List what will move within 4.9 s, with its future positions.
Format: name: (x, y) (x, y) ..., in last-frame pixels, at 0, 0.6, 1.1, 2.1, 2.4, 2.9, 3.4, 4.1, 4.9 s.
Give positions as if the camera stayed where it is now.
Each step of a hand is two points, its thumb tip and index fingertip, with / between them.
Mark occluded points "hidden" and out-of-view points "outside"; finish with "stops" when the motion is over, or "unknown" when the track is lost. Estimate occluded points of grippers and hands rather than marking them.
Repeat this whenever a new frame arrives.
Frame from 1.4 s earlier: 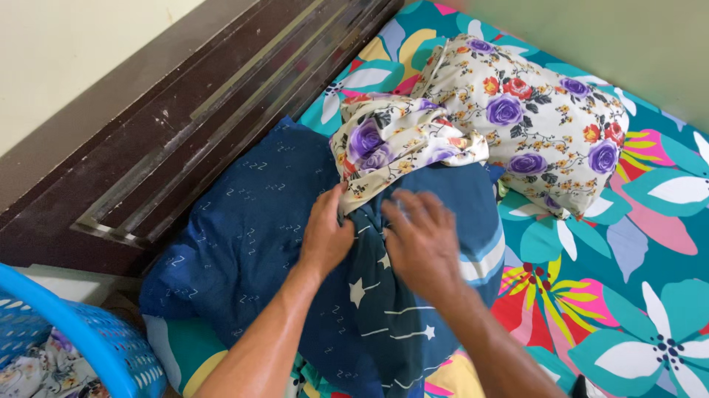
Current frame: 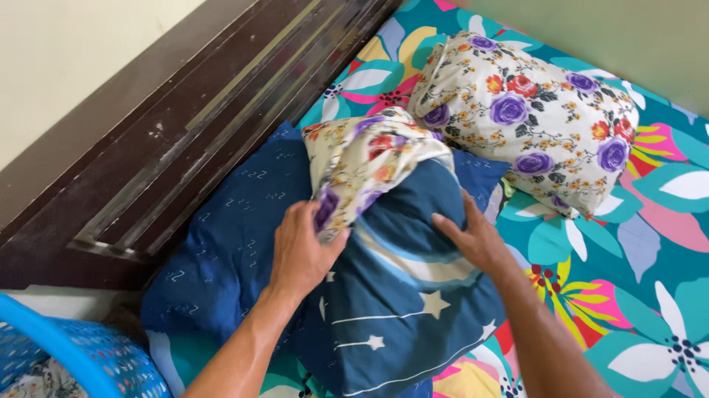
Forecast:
white floral pillowcase: (371, 161) (362, 141) (351, 145) (373, 204) (375, 212) (376, 212) (379, 187) (346, 167) (368, 152)
dark blue moon-and-stars pillow: (408, 274) (380, 293) (375, 299) (381, 308) (385, 313) (383, 316) (381, 302) (394, 305) (412, 294)
left hand: (347, 233)/(320, 204) (364, 164)/(359, 162) (373, 175)/(349, 158) (332, 287)/(327, 271) (334, 302)/(325, 281) (318, 301)/(312, 281) (323, 256)/(318, 234) (402, 233)/(396, 216) (404, 213)/(392, 182)
right hand: (437, 218)/(462, 185) (370, 250)/(386, 198) (369, 248)/(382, 204) (398, 235)/(408, 216) (407, 237)/(416, 220) (411, 241)/(419, 229) (433, 211)/(434, 203) (423, 254)/(412, 255) (418, 279)/(436, 234)

